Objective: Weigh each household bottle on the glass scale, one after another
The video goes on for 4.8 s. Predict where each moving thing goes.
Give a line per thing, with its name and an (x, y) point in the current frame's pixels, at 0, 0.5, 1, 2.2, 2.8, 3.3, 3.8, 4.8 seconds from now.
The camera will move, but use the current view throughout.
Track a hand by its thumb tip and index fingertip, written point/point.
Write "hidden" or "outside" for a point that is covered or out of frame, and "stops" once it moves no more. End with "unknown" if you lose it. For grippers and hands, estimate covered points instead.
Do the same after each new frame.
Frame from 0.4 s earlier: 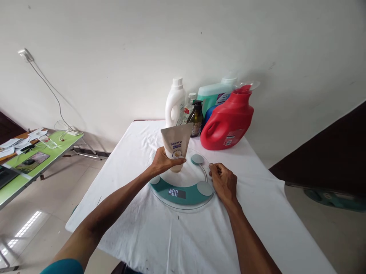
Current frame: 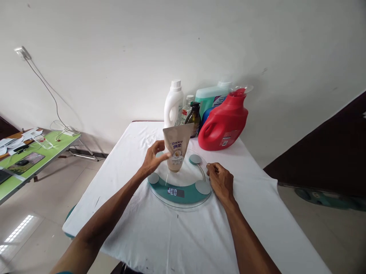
beige squeeze tube: (177, 148) (178, 148) (178, 148) (178, 148) (178, 148) (178, 148) (178, 148) (142, 128)
left hand: (171, 153)/(169, 146) (145, 147)/(148, 151) (150, 150)/(150, 153) (151, 152)/(151, 154) (151, 152)/(151, 154) (151, 153)/(151, 155) (167, 158)/(156, 140) (151, 132)/(149, 132)

